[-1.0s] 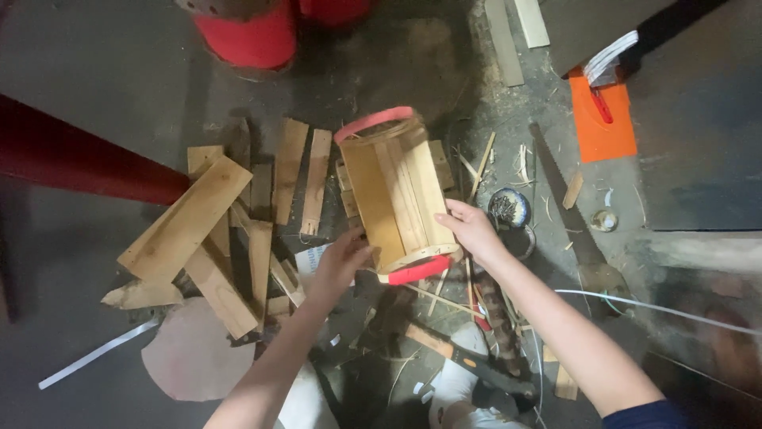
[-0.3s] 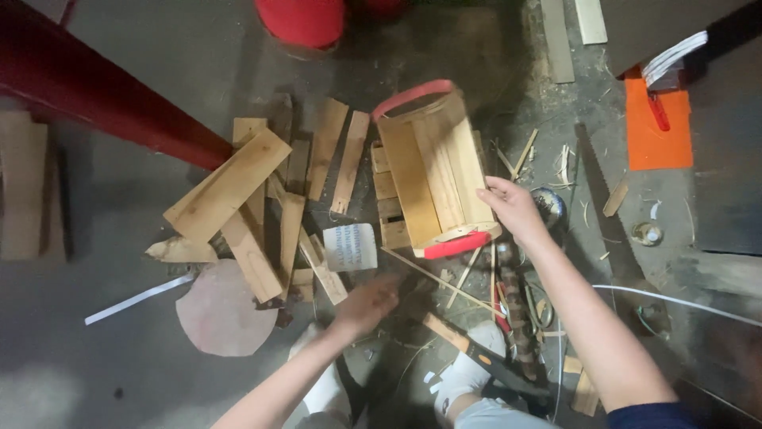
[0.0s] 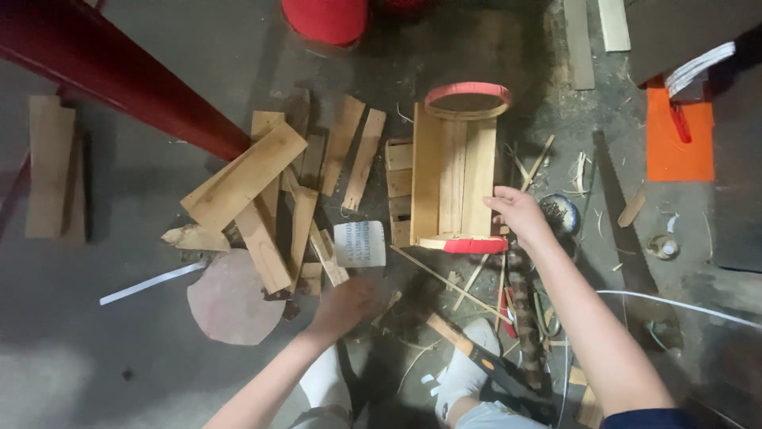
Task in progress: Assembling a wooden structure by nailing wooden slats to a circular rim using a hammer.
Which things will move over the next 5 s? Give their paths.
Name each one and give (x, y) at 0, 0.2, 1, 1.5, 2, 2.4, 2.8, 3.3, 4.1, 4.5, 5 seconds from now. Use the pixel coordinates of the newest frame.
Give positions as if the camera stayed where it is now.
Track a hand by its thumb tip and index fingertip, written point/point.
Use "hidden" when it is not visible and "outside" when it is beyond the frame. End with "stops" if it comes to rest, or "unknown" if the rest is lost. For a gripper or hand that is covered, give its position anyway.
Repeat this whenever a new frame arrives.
wide yellowish wooden slat: (250, 178) (250, 178) (250, 178) (237, 181) (318, 225) (374, 179) (403, 169) (390, 181) (307, 206) (245, 208) (285, 248)
narrow tapered wooden slat: (301, 236) (301, 236) (329, 262) stops
left hand: (376, 292)/(379, 286) (357, 286)/(356, 274) (308, 273)/(309, 243) (234, 221)/(219, 203) (313, 270)/(316, 251) (376, 228)/(366, 194) (413, 207)/(394, 194) (404, 224)/(385, 192) (315, 246)/(312, 228) (256, 256)/(247, 235) (290, 284)/(309, 272)
right hand: (486, 200)/(491, 189) (482, 191)/(482, 184) (475, 289)/(472, 274) (459, 306)/(453, 294) (461, 301)/(454, 287) (505, 232)/(501, 220) (477, 210)/(485, 198) (512, 219)/(509, 210) (480, 324)/(478, 317) (464, 322)/(463, 311) (380, 289)/(372, 270)

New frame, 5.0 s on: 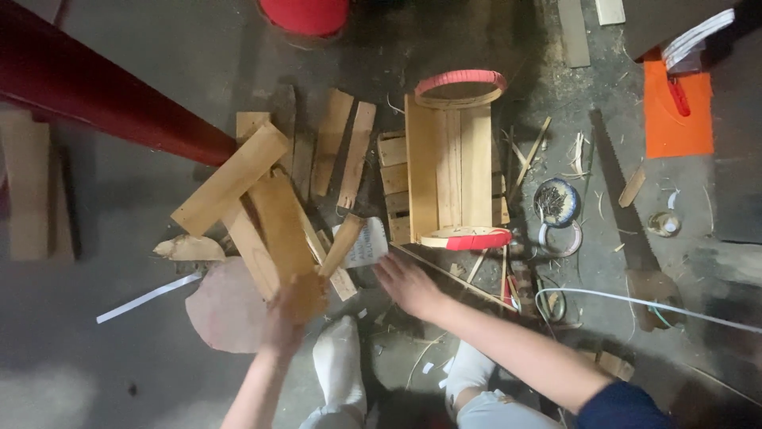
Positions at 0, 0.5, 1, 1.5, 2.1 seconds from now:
wide yellowish wooden slat: (287, 244) (298, 258) (211, 265) (309, 270) (353, 280)
sandpaper piece with printed white backing: (364, 242) (358, 240) (362, 237) (355, 262) (327, 256)
left hand: (294, 280)/(313, 268) (279, 289)/(309, 283) (220, 299)/(252, 291) (294, 303)/(315, 288) (334, 320)/(336, 300)
right hand: (385, 283)/(376, 264) (379, 267)/(365, 249) (367, 262)/(364, 245) (382, 261)/(375, 256) (339, 276)/(330, 260)

